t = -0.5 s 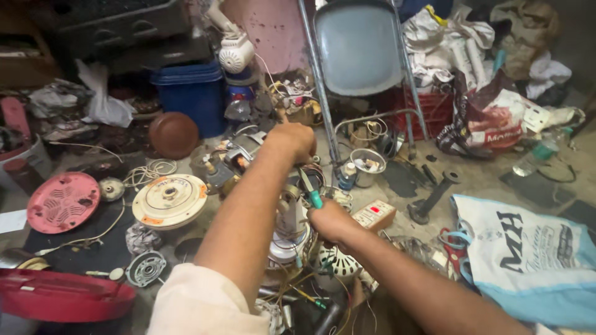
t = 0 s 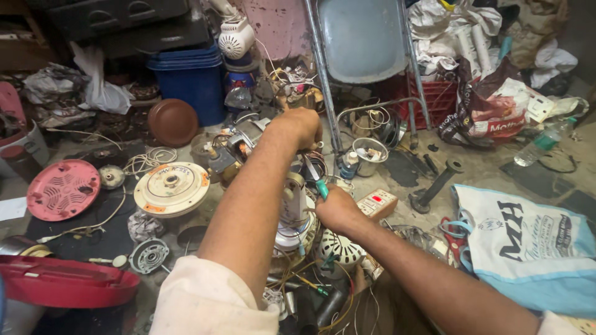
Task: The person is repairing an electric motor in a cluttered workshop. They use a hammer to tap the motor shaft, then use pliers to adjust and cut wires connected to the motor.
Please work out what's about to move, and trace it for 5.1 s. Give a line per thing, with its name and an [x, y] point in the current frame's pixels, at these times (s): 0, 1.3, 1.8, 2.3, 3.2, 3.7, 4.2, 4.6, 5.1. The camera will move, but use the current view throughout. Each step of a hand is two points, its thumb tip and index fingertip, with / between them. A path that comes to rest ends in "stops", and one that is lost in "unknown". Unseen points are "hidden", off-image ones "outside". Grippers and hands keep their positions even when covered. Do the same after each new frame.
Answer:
green-handled pliers: [318, 181] outside stops
metal electric fan motor: [237, 151] hidden hidden [241, 158] [263, 150] [279, 147] [293, 132] [286, 126] [289, 131]
right hand: [320, 201]/[322, 192] [502, 290]/[492, 276] [435, 297]/[428, 287] [420, 290]/[416, 284] [357, 188]/[351, 181] [310, 163]/[304, 156] [308, 149]/[304, 140] [300, 139]/[296, 131] [305, 144]/[300, 134]

